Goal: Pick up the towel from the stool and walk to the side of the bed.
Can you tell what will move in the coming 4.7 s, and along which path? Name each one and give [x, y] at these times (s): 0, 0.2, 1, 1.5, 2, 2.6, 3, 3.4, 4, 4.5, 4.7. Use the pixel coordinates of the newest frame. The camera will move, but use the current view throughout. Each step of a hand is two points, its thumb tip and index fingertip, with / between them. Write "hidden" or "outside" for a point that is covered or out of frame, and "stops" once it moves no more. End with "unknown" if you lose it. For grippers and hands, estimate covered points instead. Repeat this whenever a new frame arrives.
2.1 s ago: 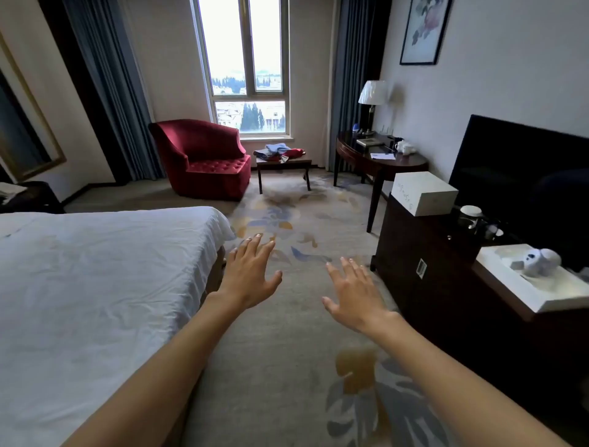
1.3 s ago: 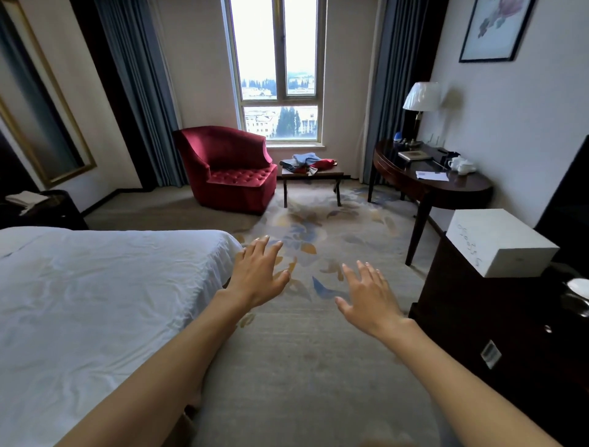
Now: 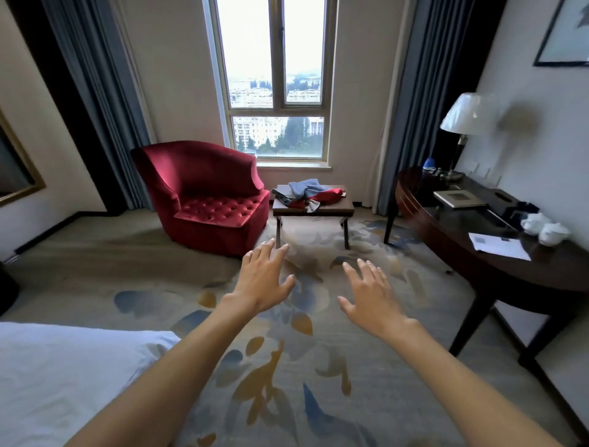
left hand: [292, 274]/[284, 241] [287, 242]/[279, 217] [302, 174]/[298, 160] [311, 152]/[307, 141] [310, 144]/[307, 136] [312, 140]/[309, 134] [308, 144]/[304, 139] [304, 157]/[300, 153] [306, 187]/[299, 180] [305, 196]/[300, 188] [303, 194]/[301, 189]
right hand: [338, 295]/[346, 258] [325, 260]/[331, 232] [323, 184]/[327, 169] [327, 159]/[329, 147] [324, 150]/[325, 142] [324, 145]/[323, 138] [319, 147]/[317, 142] [315, 158]/[313, 155] [313, 189]/[308, 181] [312, 193]/[307, 189] [310, 192]/[308, 190]

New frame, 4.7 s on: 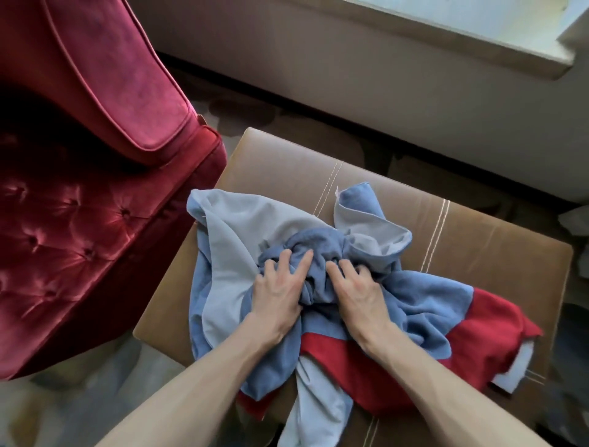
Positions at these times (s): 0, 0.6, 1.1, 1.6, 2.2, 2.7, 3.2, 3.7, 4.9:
blue, red and grey towel: [320, 300] [290, 305] outside hidden hidden hidden hidden hidden hidden
left hand: [296, 292]/[307, 248] [238, 329]/[263, 272] outside unknown
right hand: [340, 287]/[336, 272] [305, 302]/[298, 287] outside unknown

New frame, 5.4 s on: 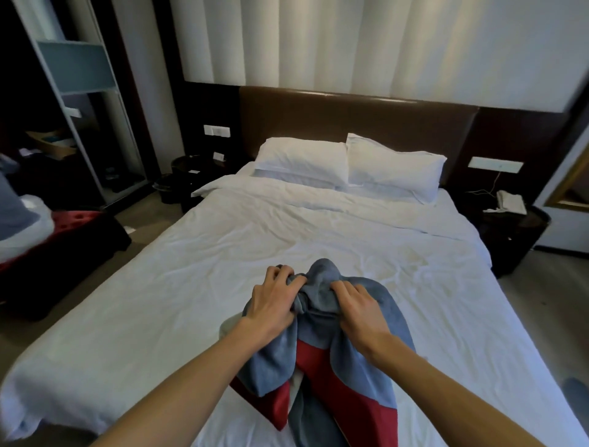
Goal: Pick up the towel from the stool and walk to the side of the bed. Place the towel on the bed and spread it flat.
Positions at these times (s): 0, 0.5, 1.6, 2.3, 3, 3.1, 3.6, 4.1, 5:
blue, red and grey towel: [319, 343] [308, 275] [302, 302] [302, 314] [298, 307] [298, 306] [287, 292] [243, 287] [254, 296]
left hand: [293, 306]/[303, 279] [291, 256]/[299, 238] [297, 301]/[300, 283] [298, 311]/[300, 294] [251, 322]/[254, 297] [244, 317]/[250, 295] [208, 291]/[215, 284] [152, 278]/[164, 274] [201, 289]/[211, 281]
right hand: [341, 307]/[335, 298] [330, 254]/[323, 247] [306, 300]/[311, 282] [308, 313]/[311, 296] [273, 328]/[272, 310] [270, 325]/[268, 311] [253, 302]/[253, 287] [202, 295]/[202, 286] [223, 299]/[222, 301]

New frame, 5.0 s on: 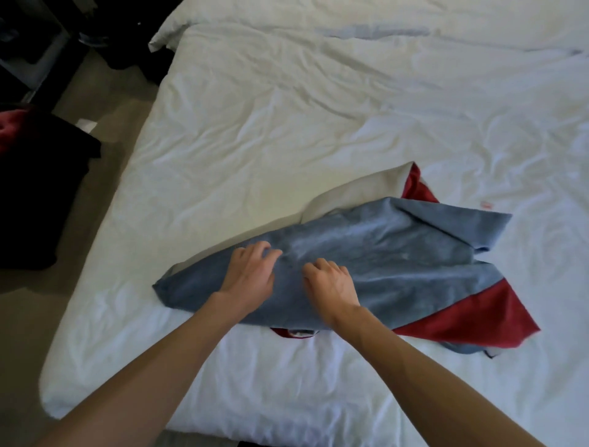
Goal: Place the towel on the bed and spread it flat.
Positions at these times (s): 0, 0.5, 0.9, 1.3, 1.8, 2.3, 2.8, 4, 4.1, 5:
blue, red and grey towel: [368, 267] [394, 268] [404, 265] [416, 270] [457, 307] [471, 352] [484, 350] [524, 354] [540, 361] outside
left hand: [267, 270]/[278, 248] [402, 240]/[413, 222] [441, 225]/[448, 202] [470, 226]/[457, 223] [515, 245]/[513, 240] [553, 294]/[543, 288] [563, 316]/[572, 289] outside outside outside
right hand: [311, 279]/[310, 281] [465, 263]/[466, 263] [495, 284]/[507, 280] [525, 314]/[518, 314] outside outside [568, 433]/[564, 437] outside outside outside

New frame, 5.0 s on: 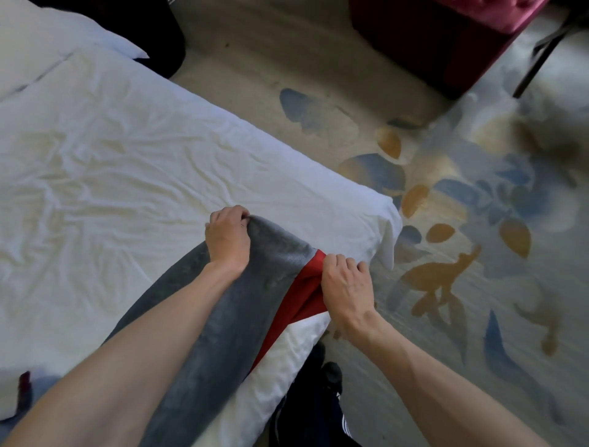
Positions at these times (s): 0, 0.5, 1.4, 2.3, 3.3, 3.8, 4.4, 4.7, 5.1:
blue, red and grey towel: [221, 332] [258, 230] [283, 152] [235, 231] [235, 231] [253, 210] [250, 196] [245, 199] [236, 181]
left hand: [240, 217]/[247, 217] [262, 146]/[267, 148] [320, 111]/[322, 113] [265, 166]/[249, 163] [278, 246]/[264, 269] [300, 221]/[288, 243] [302, 227]/[299, 223] [297, 223]/[297, 227] [294, 215]/[294, 219]
right hand: [343, 278]/[330, 272] [357, 196]/[347, 188] [397, 147]/[387, 142] [320, 151]/[300, 141] [250, 179]/[236, 184] [239, 174]/[234, 180] [229, 179]/[225, 176] [219, 174]/[215, 165] [202, 150]/[197, 137]

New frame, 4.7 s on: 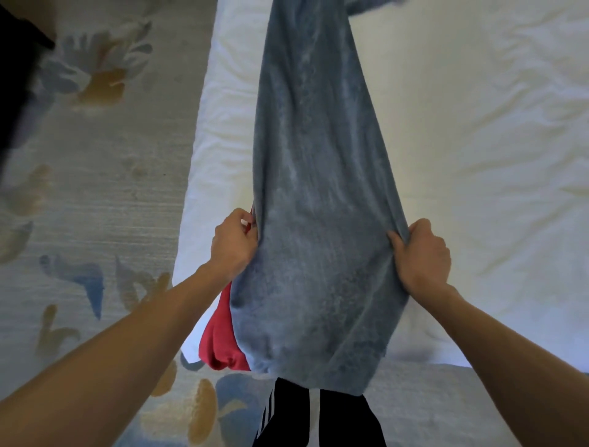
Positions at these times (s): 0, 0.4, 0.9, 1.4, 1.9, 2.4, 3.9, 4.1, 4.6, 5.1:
blue, red and grey towel: [318, 194] [350, 213] [352, 208] [372, 213] [372, 204] [350, 186] [333, 161] [341, 174] [357, 195] [382, 204]
left hand: [255, 224]/[253, 222] [264, 232]/[264, 231] [284, 207]/[273, 210] [297, 202]/[294, 221] [268, 203]/[270, 195] [247, 204]/[240, 193] [301, 200]/[295, 175] [345, 213]/[343, 177] [420, 246]/[417, 210] [448, 264]/[446, 226]
right hand: [395, 229]/[412, 238] [457, 256]/[481, 269] [449, 217]/[465, 206] [464, 236]/[481, 218] [481, 235]/[500, 219] [276, 195]/[276, 182] [323, 198]/[322, 183] [376, 208]/[378, 196] [473, 237]/[482, 240] [505, 267]/[507, 293]

